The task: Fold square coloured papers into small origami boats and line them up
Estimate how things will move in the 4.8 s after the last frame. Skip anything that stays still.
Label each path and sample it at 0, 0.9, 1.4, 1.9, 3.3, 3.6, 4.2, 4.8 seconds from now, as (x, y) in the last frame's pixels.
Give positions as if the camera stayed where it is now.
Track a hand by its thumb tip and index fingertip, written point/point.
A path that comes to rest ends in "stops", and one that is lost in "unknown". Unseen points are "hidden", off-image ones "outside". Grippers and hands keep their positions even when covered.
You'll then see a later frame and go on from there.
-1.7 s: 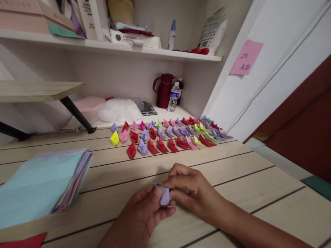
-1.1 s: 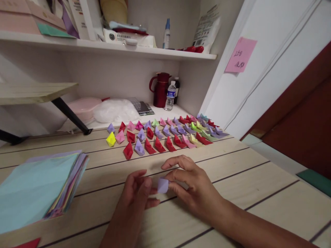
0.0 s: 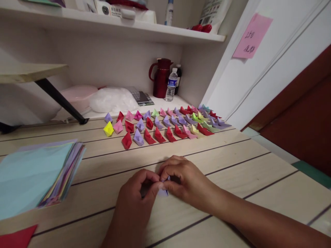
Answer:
lavender origami paper boat: (163, 189) (164, 192) (164, 192) (165, 190) (165, 186) (163, 186) (160, 183) (163, 182)
left hand: (161, 181)/(159, 184) (159, 195)/(162, 195) (160, 193)/(160, 193) (158, 195)/(158, 195) (153, 194)/(154, 200) (153, 195)/(156, 199) (151, 190)/(155, 194) (151, 189)/(158, 190)
right hand: (158, 186)/(162, 187) (160, 188)/(162, 192) (160, 187)/(162, 192) (164, 187)/(164, 189) (171, 186)/(173, 184) (169, 187)/(166, 188) (166, 182)/(164, 184) (162, 181)/(157, 182)

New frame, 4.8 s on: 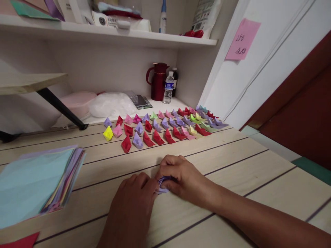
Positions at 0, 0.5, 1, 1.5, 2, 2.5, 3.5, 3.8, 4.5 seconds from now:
lavender origami paper boat: (163, 184) (161, 183) (162, 185) (163, 184) (164, 188) (160, 182) (160, 180) (164, 182) (159, 176)
left hand: (151, 191)/(159, 192) (144, 190)/(149, 187) (150, 187)/(159, 186) (151, 186)/(159, 184) (153, 190)/(161, 188) (155, 190)/(155, 190) (158, 184)/(153, 188) (159, 183)/(153, 190) (156, 178)/(147, 185)
right hand: (162, 183)/(157, 184) (162, 179)/(163, 182) (162, 185)/(165, 184) (164, 185)/(158, 178) (165, 184)/(163, 186) (159, 184)/(161, 185) (162, 181)/(165, 183) (161, 173)/(169, 184) (158, 182)/(166, 177)

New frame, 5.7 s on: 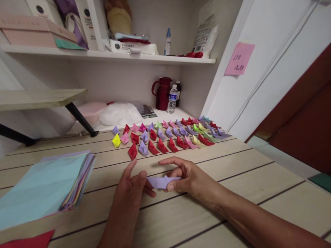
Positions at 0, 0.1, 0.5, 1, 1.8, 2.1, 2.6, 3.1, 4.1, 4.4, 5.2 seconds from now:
lavender origami paper boat: (162, 182) (163, 179) (162, 183) (164, 185) (161, 180) (156, 182) (159, 184) (157, 181) (158, 179) (159, 181) (158, 187)
left hand: (147, 167)/(139, 159) (149, 172)/(148, 163) (161, 184)/(161, 185) (162, 186)/(164, 186) (152, 172)/(159, 191) (161, 183)/(161, 191) (158, 181)/(159, 201) (165, 186)/(163, 187) (154, 179)/(160, 195) (163, 184)/(162, 183) (160, 181)/(156, 186)
right hand: (165, 190)/(160, 165) (166, 187)/(161, 163) (164, 186)/(158, 167) (160, 193)/(165, 192) (168, 178)/(169, 194) (159, 185)/(165, 198) (159, 186)/(166, 198) (161, 183)/(166, 195) (161, 182)/(166, 193) (162, 183)/(165, 193) (162, 185)/(163, 199)

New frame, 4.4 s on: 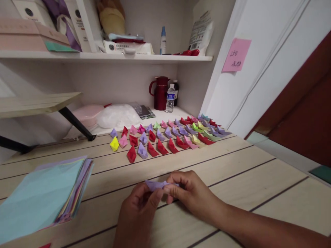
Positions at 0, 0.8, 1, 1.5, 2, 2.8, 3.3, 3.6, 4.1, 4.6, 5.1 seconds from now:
lavender origami paper boat: (159, 186) (158, 192) (156, 192) (158, 193) (157, 192) (154, 190) (162, 199) (157, 202) (158, 189) (156, 194) (157, 188)
left hand: (164, 189)/(162, 188) (160, 186)/(156, 191) (162, 188)/(158, 190) (160, 188)/(156, 189) (158, 188)/(154, 188) (157, 189)/(151, 187) (161, 190)/(160, 193) (164, 192)/(163, 195) (153, 184)/(158, 182) (165, 194)/(164, 196) (156, 184)/(160, 207)
right hand: (162, 188)/(166, 198) (162, 190)/(164, 205) (161, 191)/(163, 202) (162, 210)/(166, 198) (163, 195)/(166, 204) (167, 187)/(172, 180) (165, 180)/(174, 201) (164, 190)/(165, 195) (162, 188)/(167, 198) (161, 194)/(167, 206) (161, 191)/(169, 201)

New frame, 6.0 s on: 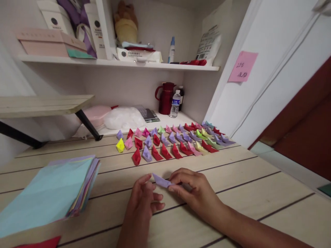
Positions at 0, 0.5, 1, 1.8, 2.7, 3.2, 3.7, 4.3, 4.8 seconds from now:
lavender origami paper boat: (162, 182) (165, 188) (165, 189) (161, 185) (163, 194) (173, 200) (163, 198) (166, 199) (166, 197)
left hand: (154, 179)/(150, 177) (169, 190)/(166, 185) (164, 187)/(165, 186) (161, 184)/(162, 188) (168, 191)/(168, 197) (176, 203)/(175, 205) (173, 198)/(167, 190) (172, 198)/(167, 210) (168, 195)/(171, 209)
right hand: (170, 187)/(170, 192) (173, 186)/(170, 188) (170, 192)/(166, 174) (170, 183)/(171, 184) (179, 177)/(169, 187) (177, 178)/(178, 185) (172, 189)/(178, 199) (169, 206)/(175, 195) (171, 190)/(178, 196)

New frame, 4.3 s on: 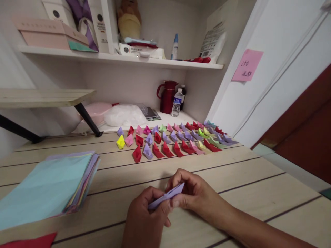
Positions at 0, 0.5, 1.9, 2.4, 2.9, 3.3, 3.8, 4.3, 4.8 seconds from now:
lavender origami paper boat: (167, 196) (167, 195) (166, 197) (165, 198) (165, 198) (164, 198) (165, 195) (161, 181) (168, 186)
left hand: (174, 196)/(169, 208) (169, 193)/(173, 207) (163, 182)/(169, 206) (164, 183)/(169, 204) (163, 182)/(169, 201) (166, 184)/(168, 203) (165, 183)/(167, 203) (159, 184)/(157, 187) (162, 182)/(167, 188)
right hand: (171, 204)/(177, 193) (173, 188)/(179, 194) (171, 193)/(178, 197) (172, 193)/(179, 201) (172, 193)/(177, 199) (170, 191)/(176, 197) (170, 189)/(175, 195) (171, 181)/(176, 186) (171, 186)/(169, 186)

